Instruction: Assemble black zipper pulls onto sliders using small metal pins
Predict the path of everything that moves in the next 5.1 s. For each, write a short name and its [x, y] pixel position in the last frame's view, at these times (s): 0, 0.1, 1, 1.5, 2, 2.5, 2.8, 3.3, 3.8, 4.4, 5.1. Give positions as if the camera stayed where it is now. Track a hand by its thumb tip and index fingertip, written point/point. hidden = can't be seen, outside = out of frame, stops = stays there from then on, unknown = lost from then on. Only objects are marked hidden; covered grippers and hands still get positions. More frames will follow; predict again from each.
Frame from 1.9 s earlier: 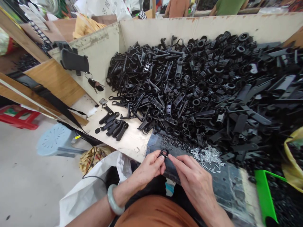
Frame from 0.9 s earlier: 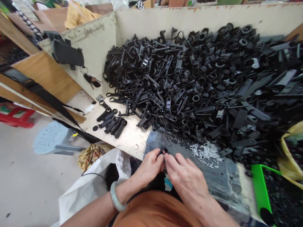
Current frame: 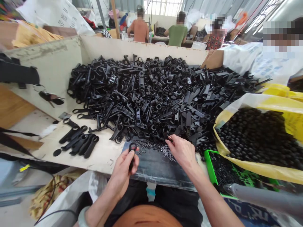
black zipper pull: [132, 158] [135, 155] [135, 157] [135, 157] [132, 155] [107, 159] [83, 148] [88, 146] [93, 144] stops
black zipper pull: [138, 115] [138, 115] [138, 115] [138, 115] [138, 115] [138, 115] [138, 115] [138, 115] [140, 107] [139, 172] [143, 175]
black ring-shaped slider: hidden hidden hidden hidden hidden hidden hidden [156, 126] [156, 143] [146, 162] [146, 173]
left hand: [138, 150]/[139, 150] [140, 150]/[140, 147] [139, 158]/[143, 151] [140, 153]/[141, 151] [134, 153]/[139, 148] [111, 154]/[116, 151] [89, 146]/[91, 145] [125, 123]/[136, 120] [142, 107]/[142, 107] [142, 154]/[146, 165] [150, 177]/[152, 173]
right hand: [169, 139]/[169, 139] [169, 139]/[170, 140] [143, 162]/[140, 154] [143, 160]/[139, 154] [135, 164]/[131, 166] [122, 177]/[120, 172] [148, 120]/[149, 122] [148, 124]/[153, 126] [152, 143]/[157, 138] [143, 166]/[146, 159] [149, 177]/[147, 172]

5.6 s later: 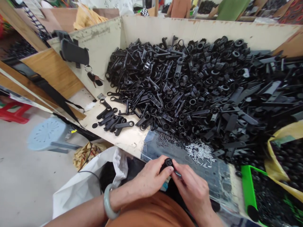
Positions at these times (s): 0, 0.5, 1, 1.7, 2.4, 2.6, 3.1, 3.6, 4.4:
black zipper pull: [167, 165] [167, 163] [166, 163] [162, 164] [158, 164] [158, 166] [160, 163] [161, 145] [153, 146]
black ring-shaped slider: [169, 163] [168, 161] [167, 161] [163, 159] [161, 158] [161, 159] [162, 160] [163, 144] [155, 145]
left hand: [171, 166]/[173, 168] [168, 164]/[168, 166] [167, 165]/[168, 168] [162, 169]/[164, 155] [167, 165]/[165, 161] [165, 166]/[164, 162] [163, 165]/[163, 165] [157, 146]/[159, 146] [150, 148]/[151, 151]
right hand: [175, 171]/[169, 162] [172, 169]/[168, 163] [172, 168]/[168, 162] [166, 159]/[162, 156] [163, 156]/[158, 151] [164, 158]/[157, 153] [165, 162]/[159, 153] [178, 141]/[175, 139] [183, 151]/[180, 151]

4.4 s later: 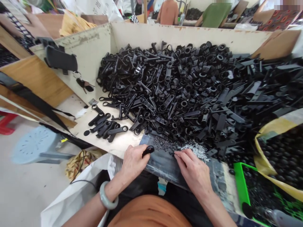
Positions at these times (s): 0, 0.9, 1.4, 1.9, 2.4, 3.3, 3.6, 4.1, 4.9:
black zipper pull: [148, 151] [146, 152] [151, 158] [150, 158] [152, 160] [157, 164] [159, 167] [160, 163] [157, 158]
black ring-shaped slider: [150, 149] [148, 150] [154, 155] [153, 154] [155, 157] [159, 160] [161, 162] [163, 158] [159, 156]
left hand: [145, 153]/[146, 156] [154, 153]/[153, 158] [163, 160]/[159, 162] [162, 160]/[159, 163] [164, 163]/[159, 167] [168, 171]/[164, 170] [166, 181]/[167, 173] [163, 176]/[164, 172] [160, 159]/[158, 170]
right hand: [178, 154]/[175, 154] [170, 158]/[167, 159] [166, 161]/[163, 161] [165, 162]/[162, 162] [166, 166]/[163, 166] [169, 166]/[168, 164] [166, 167]/[164, 163] [167, 166]/[163, 164] [177, 168]/[170, 165]

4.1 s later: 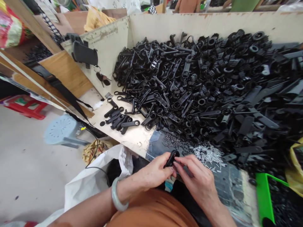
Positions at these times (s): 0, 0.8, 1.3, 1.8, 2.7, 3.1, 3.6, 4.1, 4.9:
black zipper pull: [171, 159] [168, 154] [168, 152] [169, 152] [168, 155] [153, 139] [168, 144] [166, 147] [172, 146]
black ring-shaped slider: [174, 154] [170, 152] [170, 151] [171, 151] [170, 153] [155, 135] [169, 135] [166, 138] [172, 141]
small silver metal pin: hidden [181, 161] [171, 155] [172, 156] hidden hidden hidden hidden hidden
left hand: [173, 172]/[175, 169] [171, 156]/[168, 166] [171, 156]/[169, 162] [171, 156]/[169, 162] [170, 159]/[173, 159] [159, 142]/[157, 138] [174, 139]/[173, 140] [167, 144]/[171, 140] [178, 148]/[178, 143]
right hand: [178, 163]/[175, 161] [189, 167]/[181, 162] [186, 165]/[172, 157] [187, 166]/[175, 157] [182, 172]/[171, 165] [220, 154]/[214, 148] [223, 127]/[218, 124] [214, 134]/[209, 132] [176, 150]/[175, 151]

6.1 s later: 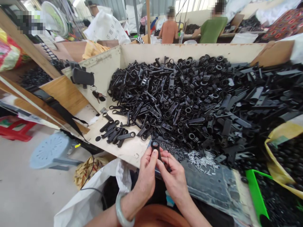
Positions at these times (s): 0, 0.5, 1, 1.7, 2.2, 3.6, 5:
black zipper pull: [157, 152] [151, 146] [123, 141] [126, 133] [128, 136] stops
black zipper pull: [142, 131] [142, 131] [142, 131] [172, 154] [164, 166] [167, 164] hidden
black ring-shaped slider: [155, 145] [151, 139] hidden hidden hidden hidden hidden
left hand: [158, 149]/[160, 147] [153, 147]/[157, 151] [121, 144]/[124, 143] [132, 140]/[131, 131] [170, 157]/[171, 157] [168, 166]/[173, 161] unknown
right hand: [158, 159]/[154, 161] [159, 154]/[158, 147] [143, 143]/[142, 139] [178, 143]/[172, 143] [197, 139]/[194, 138] [175, 166]/[172, 158] unknown

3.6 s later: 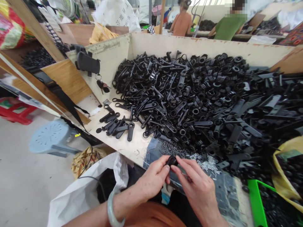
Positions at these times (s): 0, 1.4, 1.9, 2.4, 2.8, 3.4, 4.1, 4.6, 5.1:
black zipper pull: [169, 164] hidden hidden [163, 147] [167, 172] [164, 181] [165, 152] [162, 154] [163, 155]

